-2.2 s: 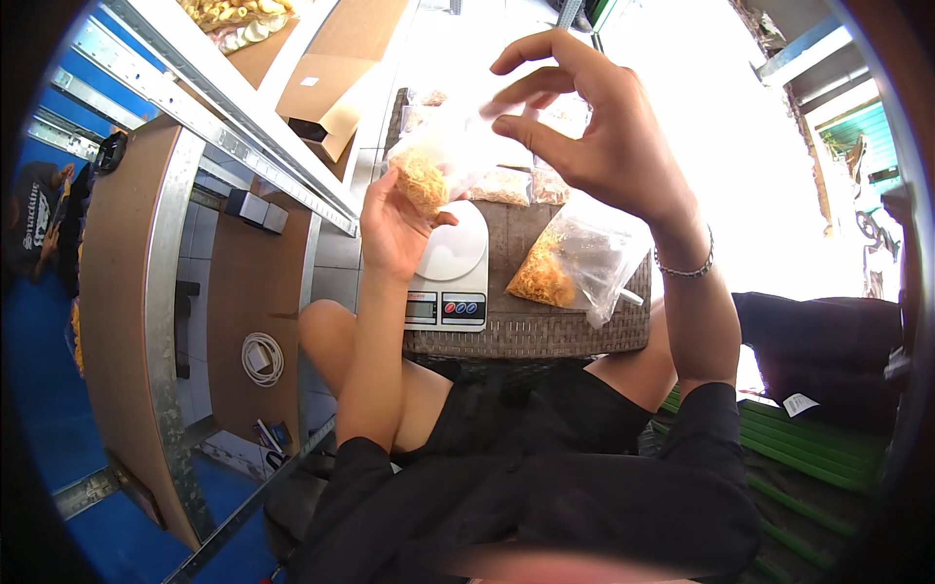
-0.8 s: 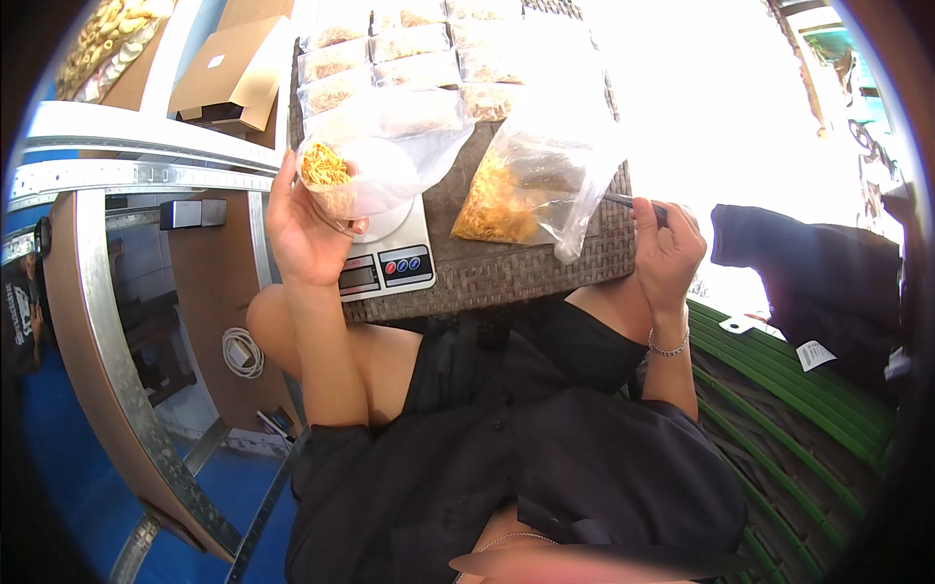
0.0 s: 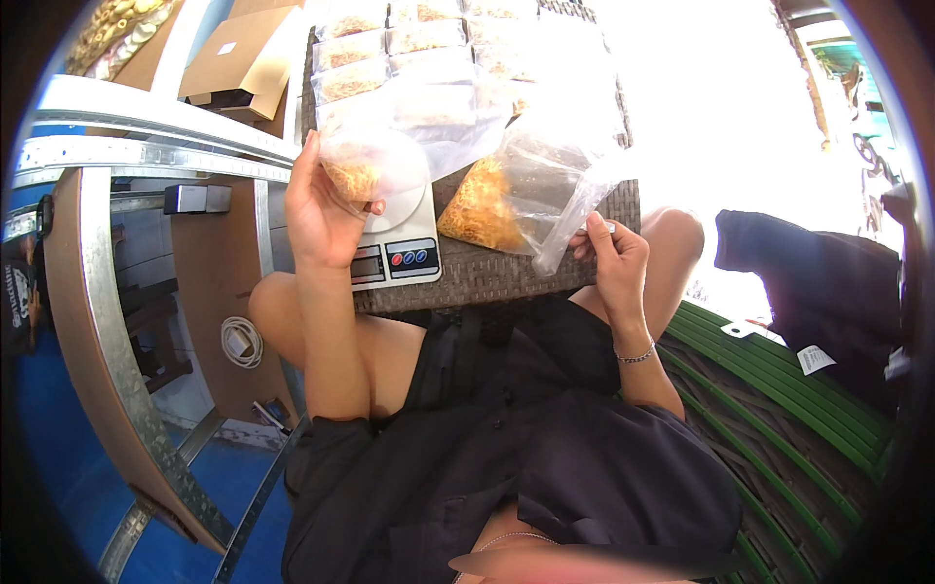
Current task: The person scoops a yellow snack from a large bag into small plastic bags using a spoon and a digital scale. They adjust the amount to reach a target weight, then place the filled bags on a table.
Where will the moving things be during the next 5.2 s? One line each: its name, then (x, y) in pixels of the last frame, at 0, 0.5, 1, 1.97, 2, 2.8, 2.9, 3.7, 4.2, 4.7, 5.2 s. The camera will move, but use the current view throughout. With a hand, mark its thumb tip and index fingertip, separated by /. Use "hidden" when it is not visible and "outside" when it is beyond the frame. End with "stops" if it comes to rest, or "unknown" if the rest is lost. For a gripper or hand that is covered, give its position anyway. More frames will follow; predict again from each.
small clear plastic bag of yellow snack: (380, 153) (375, 151) (376, 152) (398, 151) (399, 149) (391, 149) (388, 149) (390, 156) (446, 171) (449, 163) (402, 149)
metal spoon: (567, 218) (573, 221) (592, 223) (687, 161) (677, 151) (460, 90) (459, 85) (680, 244) (562, 221) (557, 225) (592, 220)
left hand: (305, 142)/(346, 122) (301, 145)/(342, 120) (302, 140)/(344, 119) (330, 138)/(371, 135) (331, 138)/(372, 136) (330, 137)/(374, 127) (326, 137)/(372, 125) (330, 146)/(377, 131) (387, 147)/(415, 131) (395, 140)/(419, 127) (316, 148)/(364, 123)
right hand: (593, 216)/(575, 230) (620, 221)/(600, 237) (652, 226)/(632, 242) (769, 195)/(748, 208) (761, 184)/(742, 197) (531, 60)/(540, 76) (547, 46)/(551, 63) (740, 248)/(723, 262) (597, 227)/(588, 227) (594, 228)/(575, 236) (651, 234)/(629, 243)

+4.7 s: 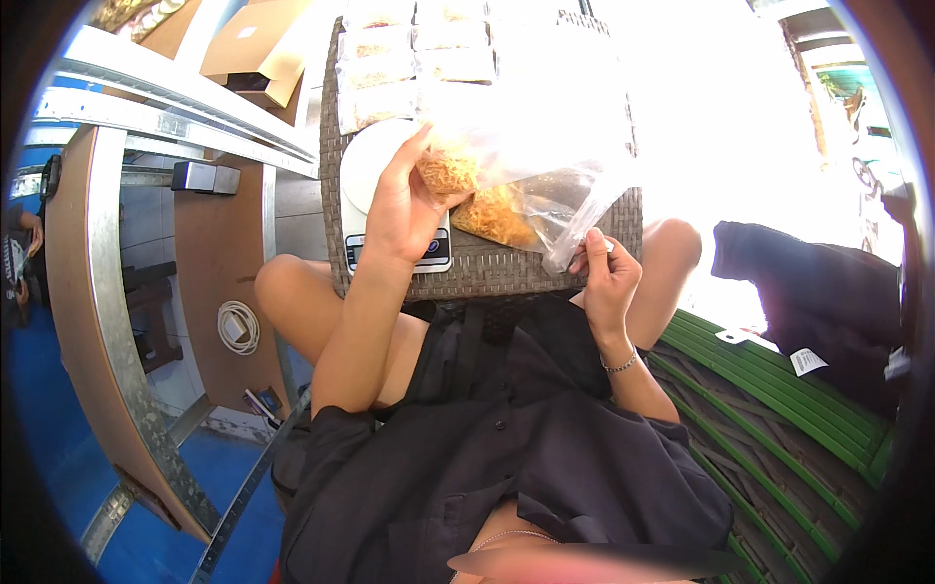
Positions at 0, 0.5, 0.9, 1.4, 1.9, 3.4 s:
small clear plastic bag of yellow snack: (467, 158) (425, 139) (430, 148) (439, 156) (417, 139) (392, 119)
metal spoon: (562, 226) (602, 225) (667, 251) (734, 209) (443, 77) hidden
left hand: (418, 130)/(440, 121) (342, 130)/(390, 111) (346, 130)/(380, 106) (361, 124)/(397, 113) (347, 125)/(393, 114) (375, 146)/(365, 107)
right hand: (599, 230)/(580, 237) (653, 238)/(632, 247) (712, 266)/(695, 274) (788, 224)/(765, 239) (549, 74)/(555, 96) (608, 196)/(613, 178)

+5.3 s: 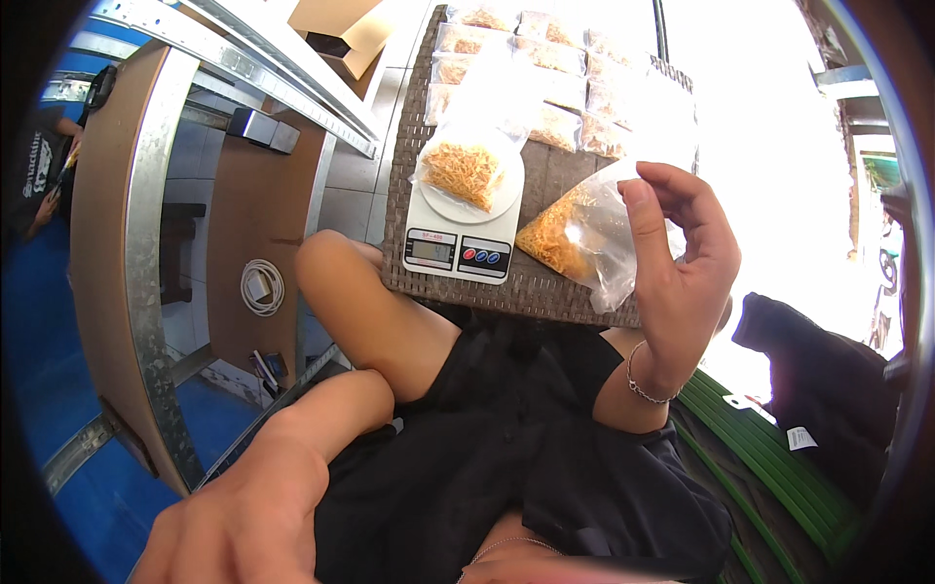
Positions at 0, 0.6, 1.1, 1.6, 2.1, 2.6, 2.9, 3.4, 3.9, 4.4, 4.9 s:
small clear plastic bag of yellow snack: (467, 153) (467, 153) (475, 146) (472, 149) (468, 32) (481, 129) (456, 130) (476, 140) stops
metal spoon: (621, 269) (621, 269) (621, 269) (621, 269) (621, 269) (621, 269) (634, 275) (660, 276) (639, 279) (619, 271) (635, 283)
right hand: (633, 188)/(643, 173) (664, 43)/(652, 41) (525, 27)/(531, 27) (485, 44)/(502, 36) outside (738, 267)/(741, 275) (651, 289)/(655, 300) (698, 298)/(693, 305) (666, 283)/(654, 291) (653, 273)/(638, 286) (672, 284)/(656, 298)

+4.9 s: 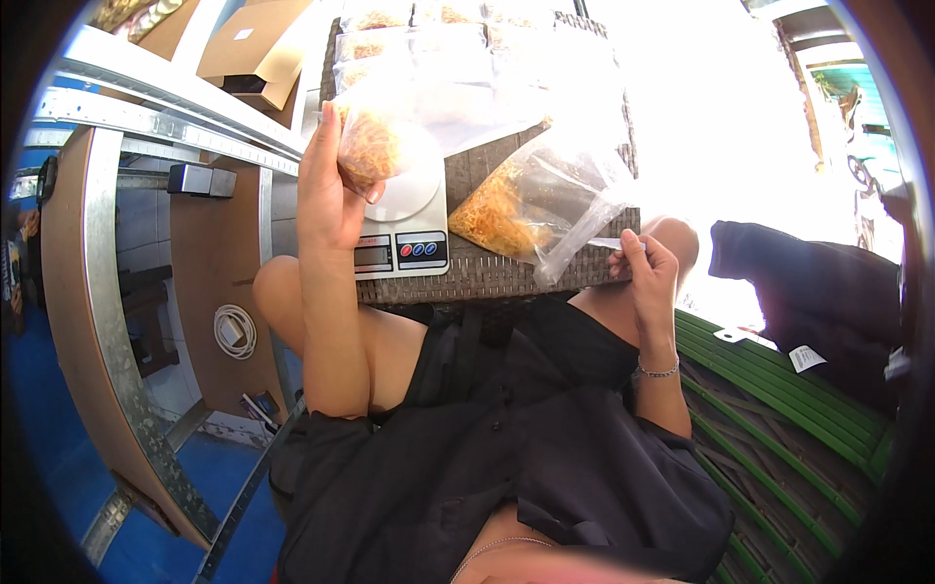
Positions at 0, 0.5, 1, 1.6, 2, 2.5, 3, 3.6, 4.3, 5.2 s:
small clear plastic bag of yellow snack: (392, 134) (395, 134) (417, 138) (424, 133) (426, 132) (421, 121) (395, 154) (386, 159) stops
metal spoon: (581, 238) (641, 251) (732, 240) (683, 99) (622, 75) (470, 76) (383, 110) (509, 17) (654, 44) (488, 18)
left hand: (320, 110)/(361, 108) (325, 113)/(364, 113) (365, 117)/(396, 123) (371, 122)/(395, 125) (370, 119)/(403, 124) (372, 121)/(407, 109) (382, 216)/(362, 136) (390, 172)/(345, 118) (238, 139)/(229, 121) (350, 180)/(315, 122)
right hand: (627, 231)/(615, 250) (689, 257)/(675, 272) (788, 264)/(768, 281) (772, 127)/(754, 142) (725, 78)/(700, 100) (548, 14)/(548, 42) (407, 38)/(431, 67) outside/(570, 5) (726, 53)/(705, 61) outside

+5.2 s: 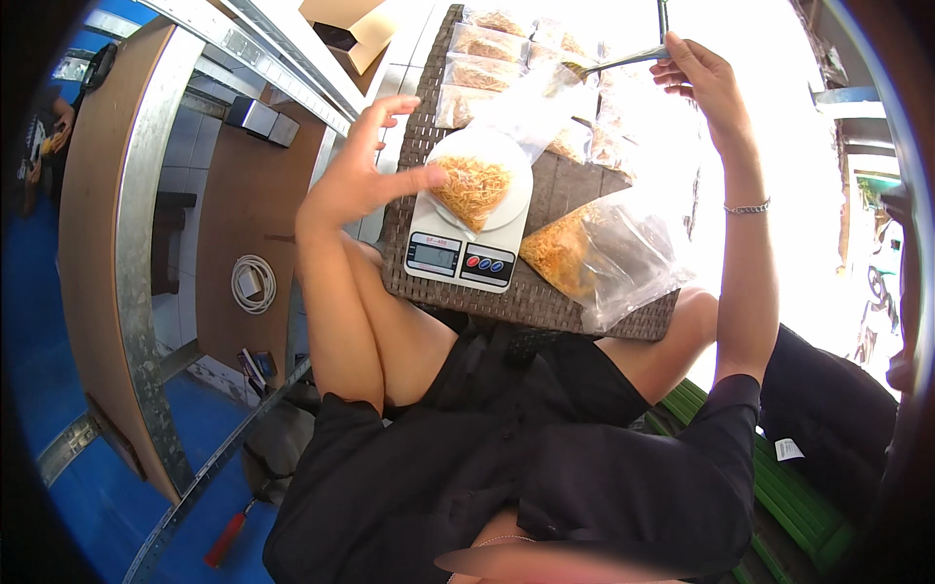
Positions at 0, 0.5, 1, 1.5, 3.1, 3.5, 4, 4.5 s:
metal spoon: (614, 64) (547, 102) (543, 114) (565, 102) (562, 117) (568, 109) stops
left hand: (441, 176)/(416, 103) (453, 199)/(435, 110) (463, 200)/(444, 112) (451, 145)/(423, 93) (454, 156)/(420, 90) (436, 123)/(400, 76) stops
right hand: (668, 36)/(654, 56) (590, 57)/(584, 65) (580, 67)/(584, 81) (619, 63)/(614, 90) (611, 70)/(607, 90) (626, 70)/(613, 87) stops

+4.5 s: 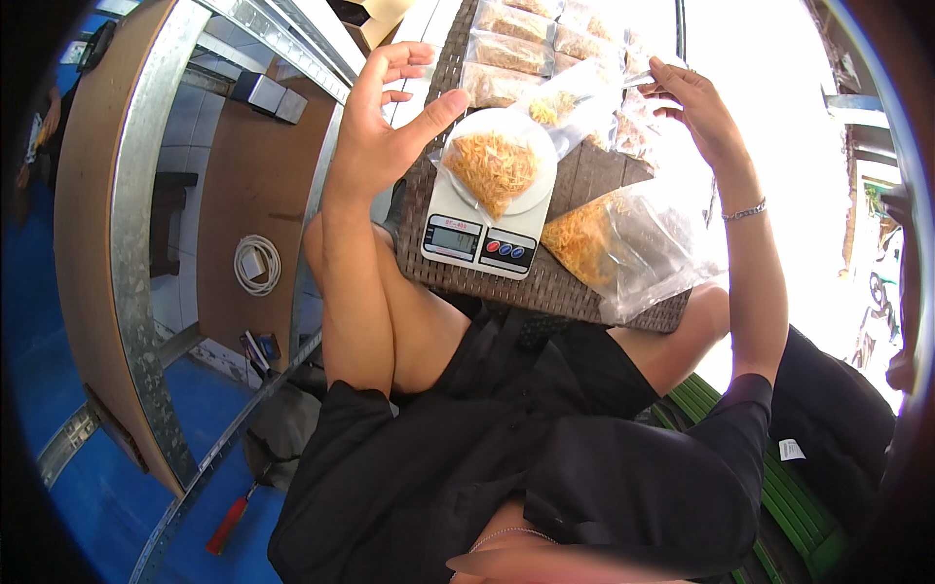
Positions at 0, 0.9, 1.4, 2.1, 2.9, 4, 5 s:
metal spoon: (592, 95) (590, 103) (590, 102) (592, 102) (593, 101) (584, 96) (627, 86)
right hand: (654, 61)/(638, 78) (641, 59)/(628, 79) (643, 60)/(630, 78) (650, 64)/(637, 76) (653, 64)/(639, 78) (653, 71)/(637, 75) (685, 53)/(672, 69)

